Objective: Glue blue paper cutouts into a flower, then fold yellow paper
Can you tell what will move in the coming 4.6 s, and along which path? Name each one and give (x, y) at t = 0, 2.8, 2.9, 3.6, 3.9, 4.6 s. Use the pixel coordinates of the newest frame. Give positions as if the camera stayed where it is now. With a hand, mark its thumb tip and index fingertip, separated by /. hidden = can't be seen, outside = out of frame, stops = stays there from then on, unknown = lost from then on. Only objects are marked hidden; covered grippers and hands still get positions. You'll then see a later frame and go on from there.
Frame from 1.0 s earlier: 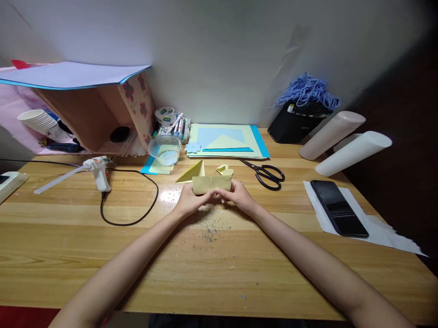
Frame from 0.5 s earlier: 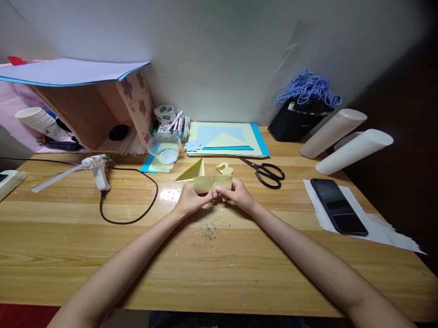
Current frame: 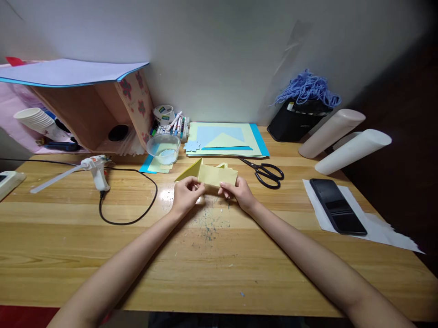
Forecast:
yellow rectangular paper sheet: (218, 177) (220, 173) (219, 174) (215, 181) (212, 181) (209, 184)

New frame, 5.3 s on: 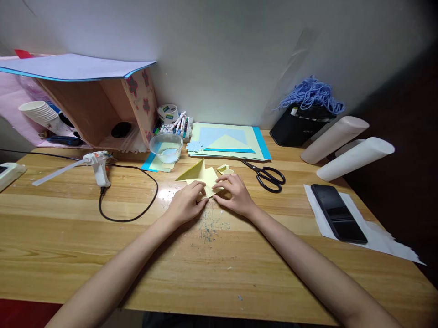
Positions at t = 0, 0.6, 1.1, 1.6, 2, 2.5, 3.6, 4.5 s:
left hand: (206, 198)/(207, 196) (206, 200)/(202, 200) (203, 201)/(200, 204) (201, 195)/(197, 199) (201, 193)/(196, 196) (202, 194)/(196, 197) (202, 196)/(201, 197) (204, 196)/(201, 196)
right hand: (217, 195)/(214, 190) (214, 197)/(215, 198) (215, 196)/(215, 198) (216, 191)/(220, 195) (216, 192)/(221, 193) (216, 192)/(220, 193) (212, 201)/(206, 201) (230, 195)/(226, 201)

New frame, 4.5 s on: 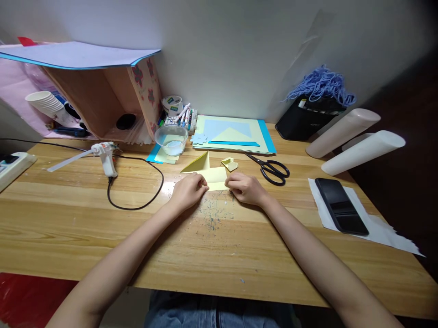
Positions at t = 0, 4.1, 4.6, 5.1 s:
yellow rectangular paper sheet: (214, 179) (226, 191) stops
right hand: (234, 186)/(229, 193) (237, 183)/(232, 176) stops

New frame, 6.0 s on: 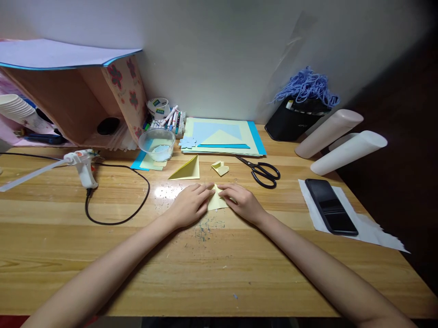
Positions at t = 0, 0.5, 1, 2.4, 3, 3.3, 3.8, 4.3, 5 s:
left hand: (208, 201)/(216, 194) (208, 202)/(215, 196) (209, 201)/(219, 190) (209, 203)/(221, 190) (210, 203)/(222, 192) (211, 205)/(223, 192) (213, 209)/(222, 194) (214, 211)/(219, 201) (214, 212)/(219, 203)
right hand: (225, 196)/(219, 197) (225, 198)/(218, 198) (225, 197)/(218, 198) (225, 199)/(220, 195) (227, 197)/(221, 197) (226, 198)/(220, 196) (226, 198)/(222, 198) (225, 198)/(224, 199) (228, 195)/(234, 205)

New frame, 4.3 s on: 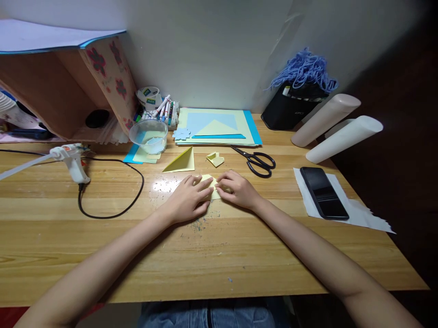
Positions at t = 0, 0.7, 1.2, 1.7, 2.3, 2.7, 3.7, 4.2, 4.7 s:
yellow rectangular paper sheet: (213, 189) (214, 189) (212, 191) (210, 191) (212, 190) (211, 190) (205, 193) stops
left hand: (208, 202)/(214, 192) (209, 203)/(214, 194) (205, 199)/(213, 194) (204, 197)/(212, 193) (205, 198)/(212, 192) (203, 194)/(209, 194) (201, 187)/(196, 182) (199, 186)/(198, 182) (200, 192)/(208, 190)
right hand: (220, 189)/(218, 190) (223, 186)/(229, 195) (221, 187)/(216, 185) (217, 191)/(209, 180) (221, 188)/(226, 193) (221, 187)/(221, 191) (217, 194)/(211, 194) stops

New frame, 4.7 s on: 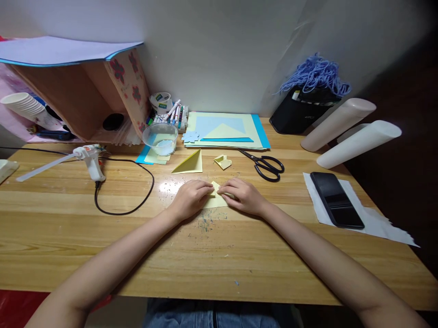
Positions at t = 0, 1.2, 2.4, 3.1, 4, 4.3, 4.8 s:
left hand: (208, 193)/(215, 191) (211, 196)/(217, 194) (214, 200)/(215, 199) (214, 200)/(212, 201) (213, 202)/(210, 203) (210, 196)/(205, 203) (209, 192)/(210, 189)
right hand: (225, 196)/(218, 195) (225, 195)/(214, 186) stops

